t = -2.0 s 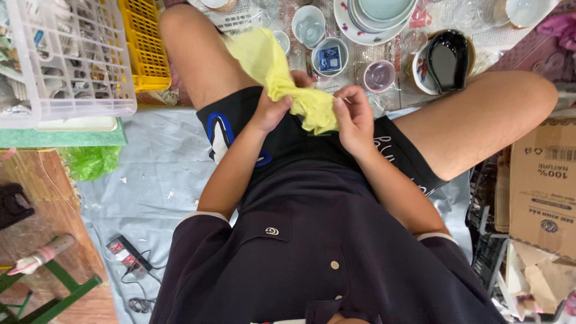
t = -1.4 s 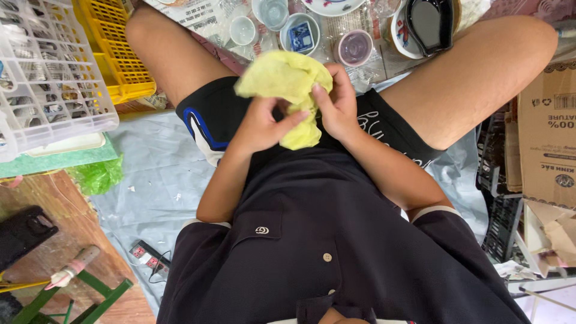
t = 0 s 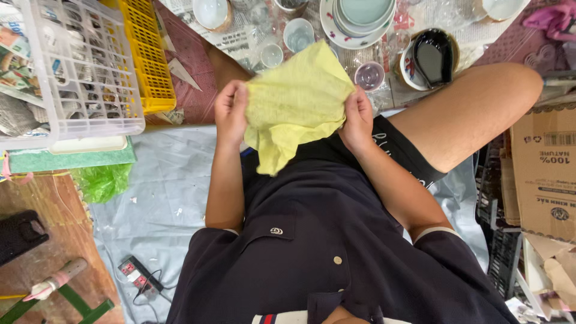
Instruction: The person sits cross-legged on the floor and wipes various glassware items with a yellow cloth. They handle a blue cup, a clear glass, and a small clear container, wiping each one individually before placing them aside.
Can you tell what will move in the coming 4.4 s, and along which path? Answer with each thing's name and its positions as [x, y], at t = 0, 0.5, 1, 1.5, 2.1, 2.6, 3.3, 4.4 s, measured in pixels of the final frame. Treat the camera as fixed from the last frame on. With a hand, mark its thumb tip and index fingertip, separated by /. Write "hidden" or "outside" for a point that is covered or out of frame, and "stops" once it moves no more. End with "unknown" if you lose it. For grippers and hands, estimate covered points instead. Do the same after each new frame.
yellow cloth: [293, 103] [280, 104] [284, 100] [288, 120] [282, 104] [293, 105] [305, 137] [290, 122]
left hand: [244, 81]/[253, 85] [223, 80]/[227, 79] [257, 98]/[261, 90] [291, 122]/[292, 109] [243, 109]/[244, 102] [309, 147]/[304, 125] [295, 152]/[287, 144] [284, 128]/[274, 120]
right hand: [352, 94]/[342, 93] [362, 88]/[349, 80] [354, 95]/[348, 74] [303, 139]/[302, 112] [341, 105]/[351, 99] [327, 113]/[334, 91] [307, 164]/[308, 127] [318, 116]/[315, 105]

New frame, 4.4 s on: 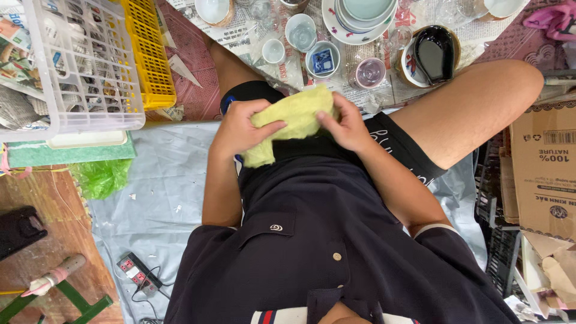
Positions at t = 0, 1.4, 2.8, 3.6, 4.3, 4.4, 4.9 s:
yellow cloth: [290, 119] [301, 132] [280, 102] [280, 115] [301, 97] [314, 97] [305, 94]
blue ceramic cup with handle: hidden hidden outside outside [234, 79] [252, 85] [280, 97]
left hand: [284, 125]/[274, 117] [294, 127]/[300, 107] outside outside [209, 90]/[246, 61] [224, 88]/[257, 64] [266, 93]/[293, 69]
right hand: [318, 114]/[315, 102] [321, 150]/[325, 99] [301, 106]/[296, 96] [298, 117]/[294, 108] [323, 84]/[321, 74] [334, 79]/[336, 64] [327, 96]/[339, 95]

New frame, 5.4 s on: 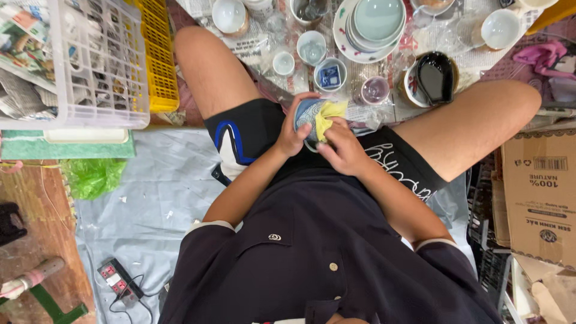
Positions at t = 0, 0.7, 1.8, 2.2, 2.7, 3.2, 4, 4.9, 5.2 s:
yellow cloth: [329, 117] [304, 128] [316, 120] [318, 128] [328, 123] [335, 127] [328, 115] [327, 111] [333, 104]
blue ceramic cup with handle: [309, 117] [290, 116] [298, 115] [303, 116] [309, 115] [318, 107] [311, 106] [307, 107] [311, 102]
left hand: [310, 127]/[314, 96] [273, 102]/[298, 99] [294, 118]/[306, 93] [305, 131]/[304, 95] [319, 151]/[309, 102] [294, 124]/[304, 90] [314, 132]/[306, 81] [295, 98]/[312, 95] [317, 125]/[307, 80]
right hand: [319, 148]/[323, 141] [308, 142]/[306, 133] [323, 143]/[313, 129] [320, 143]/[314, 136] [324, 135]/[319, 131] [327, 134]/[326, 129] [324, 133]/[325, 119] [328, 131]/[326, 122] [335, 125]/[331, 115]

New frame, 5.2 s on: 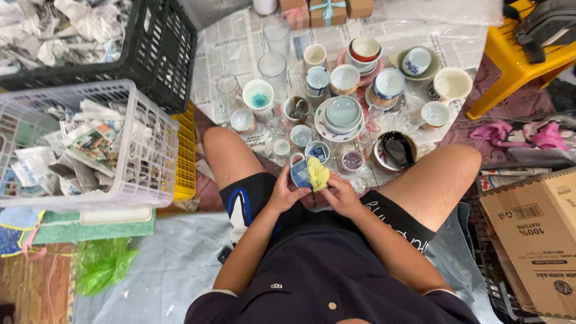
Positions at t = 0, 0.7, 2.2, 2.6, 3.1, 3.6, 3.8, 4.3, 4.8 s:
yellow cloth: [318, 173] [322, 169] [312, 186] [313, 184] [316, 188] [319, 185] [318, 184] [318, 184] [317, 189]
blue ceramic cup with handle: [301, 174] [305, 172] [298, 182] [299, 179] [302, 187] [304, 179] stops
left hand: [308, 191]/[297, 158] [298, 177]/[303, 163] [283, 177]/[304, 174] [295, 187]/[302, 166] [289, 185]/[305, 172] [304, 199]/[304, 165] [309, 202]/[303, 162] [293, 184]/[306, 178] [297, 191]/[301, 167]
right hand: [322, 189]/[317, 181] [324, 183]/[321, 175] [320, 197]/[310, 182] [318, 200]/[315, 189] [319, 202]/[319, 189] [324, 196]/[319, 186] stops

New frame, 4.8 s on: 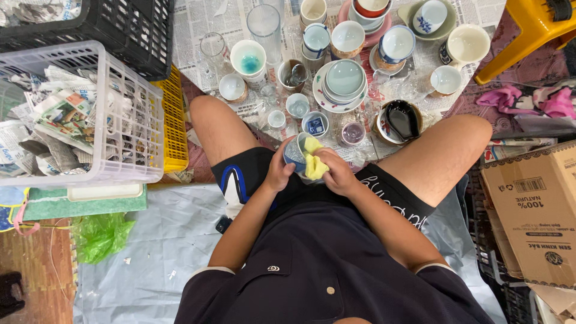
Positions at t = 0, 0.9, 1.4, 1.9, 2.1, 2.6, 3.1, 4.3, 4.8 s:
yellow cloth: [314, 162] [315, 155] [311, 156] [315, 152] [314, 152] [315, 157] [320, 167] [297, 170] [304, 170]
blue ceramic cup with handle: [297, 153] [299, 150] [296, 151] [297, 147] [296, 148] [292, 151] [284, 152] [281, 156] [279, 159]
left hand: [293, 165]/[297, 138] [309, 171]/[292, 134] [286, 156]/[299, 138] [301, 165]/[293, 133] [306, 170]/[288, 135] [299, 172]/[283, 138] [278, 171]/[286, 134] [269, 164]/[295, 146] [261, 170]/[296, 145]
right hand: [324, 169]/[314, 160] [318, 167]/[311, 159] [317, 171]/[309, 161] [317, 167]/[312, 159] [316, 167]/[311, 159] [316, 172]/[306, 154] [314, 174]/[306, 155] [306, 171]/[298, 154] [319, 153]/[325, 144]

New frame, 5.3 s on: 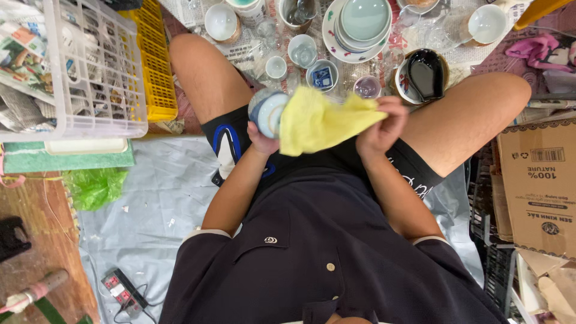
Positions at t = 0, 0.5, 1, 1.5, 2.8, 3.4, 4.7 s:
yellow cloth: [322, 121] [334, 125] [282, 118] [285, 115] [315, 113] [311, 100] [293, 116]
blue ceramic cup with handle: [269, 112] [300, 138] hidden hidden [303, 131] [298, 122] hidden
left hand: [249, 125]/[288, 99] [291, 153]/[318, 117] [284, 124]/[307, 105] [294, 137]/[304, 110] [302, 158]/[302, 105] [301, 144]/[292, 97] [281, 120]/[303, 105]
right hand: [374, 108]/[380, 108] [334, 104]/[358, 83] [285, 165]/[275, 131] [287, 146]/[289, 122] [324, 138]/[307, 90] [321, 120]/[305, 104] [293, 150]/[298, 114]

